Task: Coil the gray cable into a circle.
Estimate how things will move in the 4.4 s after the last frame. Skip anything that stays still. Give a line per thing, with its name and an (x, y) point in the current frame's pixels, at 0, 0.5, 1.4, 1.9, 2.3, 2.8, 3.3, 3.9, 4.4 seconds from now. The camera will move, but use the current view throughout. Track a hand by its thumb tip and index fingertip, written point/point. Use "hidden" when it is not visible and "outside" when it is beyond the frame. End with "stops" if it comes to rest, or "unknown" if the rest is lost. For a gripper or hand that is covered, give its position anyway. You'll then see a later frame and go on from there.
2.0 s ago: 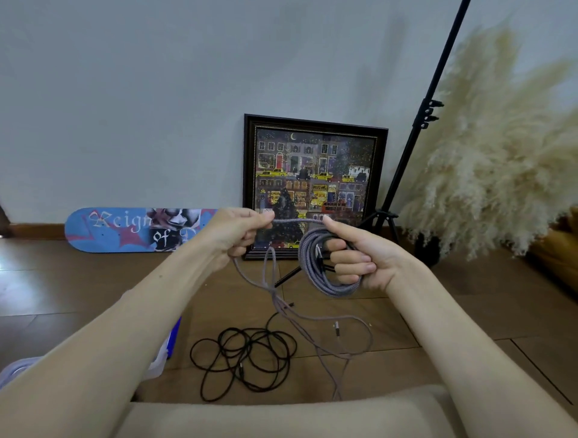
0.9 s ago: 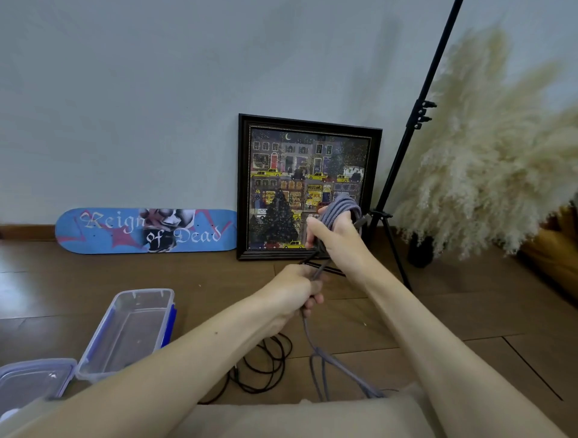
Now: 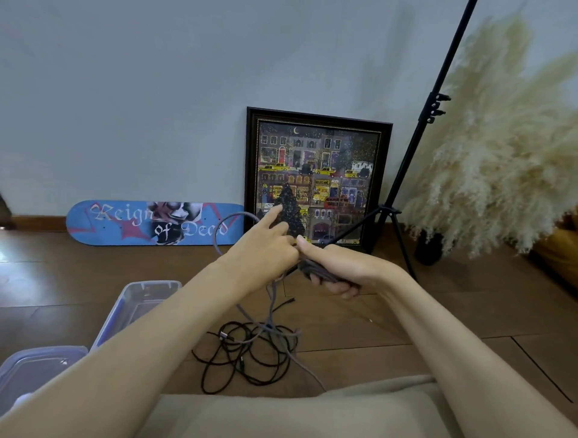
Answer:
gray braided cable: (316, 269) (317, 262) (331, 231) (328, 208) (337, 215) (320, 255) (318, 270) (340, 218) (340, 210)
left hand: (267, 255)/(277, 260) (260, 241)/(270, 234) (307, 275)/(313, 273) (313, 280)/(328, 281) (276, 277)/(296, 274) (293, 244)/(299, 245) (296, 231)/(300, 235) (313, 232)/(327, 235) (325, 259)/(334, 271)
right hand: (294, 235)/(316, 281) (331, 198)/(329, 250) (348, 189)/(343, 207) (294, 223)/(308, 221) (304, 229)/(331, 209) (312, 212)/(316, 268) (306, 226)/(323, 267) (358, 185)/(354, 199) (311, 225)/(322, 220)

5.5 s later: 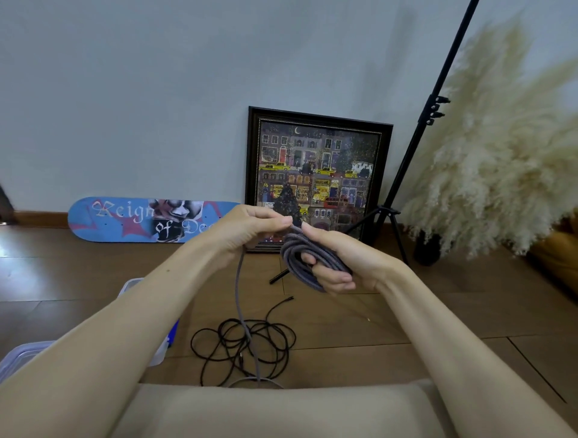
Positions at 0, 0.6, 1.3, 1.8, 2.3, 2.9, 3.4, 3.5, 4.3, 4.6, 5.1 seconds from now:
gray braided cable: (311, 258) (324, 226) (347, 217) (321, 244) (313, 269) (302, 254) (322, 225) (321, 225) (338, 213) (309, 272) (303, 263)
left hand: (296, 220)/(293, 228) (300, 222)/(310, 218) (312, 249)/(319, 259) (308, 253)/(290, 260) (298, 242)/(286, 247) (289, 214)/(278, 229) (302, 231)/(307, 242) (304, 235)/(309, 246) (313, 259)/(315, 274) (305, 260)/(296, 266) (288, 229)/(281, 236)
right hand: (298, 225)/(312, 263) (355, 183)/(337, 212) (323, 210)/(326, 236) (296, 220)/(304, 266) (276, 250)/(297, 273) (296, 241)/(306, 260) (340, 188)/(330, 205) (330, 200)/(326, 206) (299, 232)/(326, 213) (290, 223)/(304, 280) (285, 228)/(293, 274)

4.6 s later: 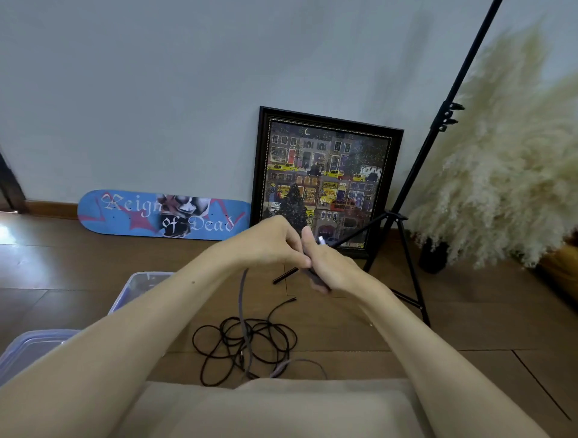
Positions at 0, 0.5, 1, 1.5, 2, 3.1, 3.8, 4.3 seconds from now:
gray braided cable: (316, 274) (311, 265) (319, 252) (341, 230) (351, 218) (310, 281) (323, 251) (339, 226)
left hand: (313, 262)/(303, 267) (297, 230)/(290, 237) (292, 215)/(295, 227) (307, 234)/(321, 227) (317, 261)/(326, 271) (325, 260)/(304, 263) (291, 212)/(296, 219) (301, 242)/(311, 236)
right hand: (299, 224)/(311, 282) (295, 229)/(300, 275) (332, 203)/(324, 250) (385, 186)/(355, 211) (321, 221)/(331, 226) (317, 216)/(291, 292) (339, 199)/(321, 248) (370, 186)/(344, 204)

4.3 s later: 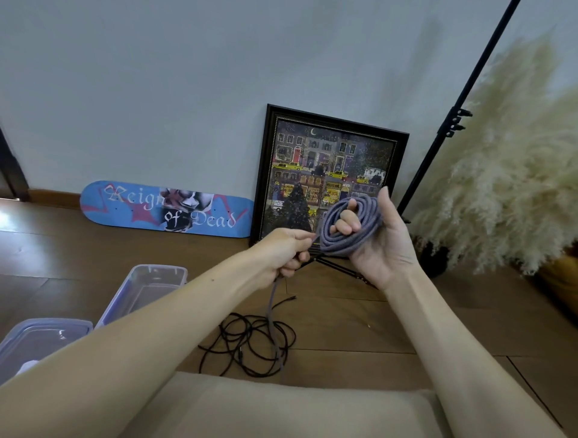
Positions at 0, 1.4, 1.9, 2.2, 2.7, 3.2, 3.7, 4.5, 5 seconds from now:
gray braided cable: (348, 226) (317, 278) (324, 259) (336, 241) (350, 232) (353, 219) (327, 246) (314, 242) (330, 231)
left hand: (308, 240)/(318, 235) (317, 254)/(305, 258) (311, 210)/(285, 230) (303, 202)/(285, 226) (323, 249)/(319, 270) (334, 266)/(330, 283) (308, 263)/(307, 263) (319, 225)/(313, 228) (304, 205)/(315, 229)
right hand: (381, 188)/(354, 205) (298, 239)/(304, 294) (357, 198)/(314, 260) (358, 194)/(334, 229) (351, 199)/(350, 215) (307, 230)/(336, 222) (284, 262)/(321, 235) (304, 264)/(312, 269) (315, 249)/(325, 246)

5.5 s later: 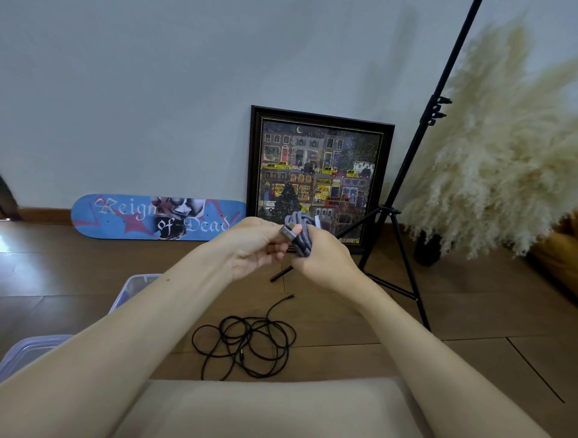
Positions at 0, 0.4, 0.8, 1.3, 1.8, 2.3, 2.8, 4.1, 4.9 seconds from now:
gray braided cable: (302, 231) (298, 232) (308, 230) (304, 235) (312, 232) (312, 239) (319, 238) (314, 229) (304, 236)
left hand: (303, 230)/(298, 236) (298, 227)/(289, 232) (303, 242)/(305, 236) (305, 235)/(295, 241) (300, 230)/(295, 238) (287, 241)/(285, 233) (294, 233)/(297, 235) (299, 231)/(300, 231) (297, 236)/(300, 239)
right hand: (292, 257)/(298, 247) (286, 257)/(288, 249) (294, 250)/(301, 242) (291, 257)/(297, 244) (295, 255)/(302, 240) (294, 262)/(296, 246) (301, 259)/(305, 247) (295, 254)/(302, 238) (288, 263)/(290, 238)

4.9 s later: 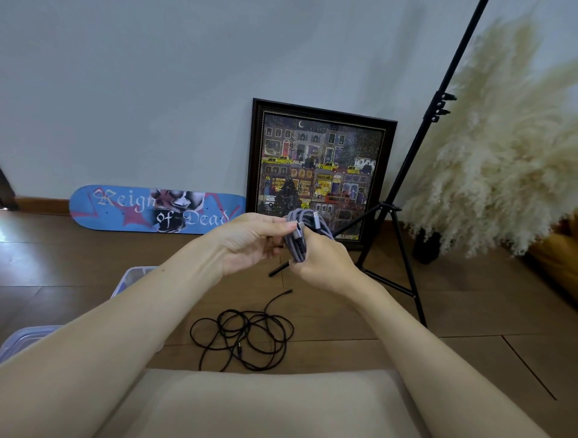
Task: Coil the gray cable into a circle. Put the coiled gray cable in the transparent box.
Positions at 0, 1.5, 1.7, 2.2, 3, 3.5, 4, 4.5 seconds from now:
gray braided cable: (305, 230) (313, 238) (292, 240) (313, 256) (286, 245) (221, 231) (81, 340) (22, 356)
left hand: (299, 230)/(302, 234) (290, 236)/(287, 244) (290, 230)/(292, 236) (300, 218)/(300, 220) (280, 245)/(268, 252) (215, 229)/(210, 232) (70, 340)/(81, 349) (36, 362)/(6, 367)
right hand: (288, 257)/(291, 232) (293, 261)/(295, 249) (287, 268)/(296, 263) (299, 254)/(297, 251) (275, 270)/(267, 239) (237, 245)/(244, 227) (99, 335)/(122, 316) (81, 370)/(87, 363)

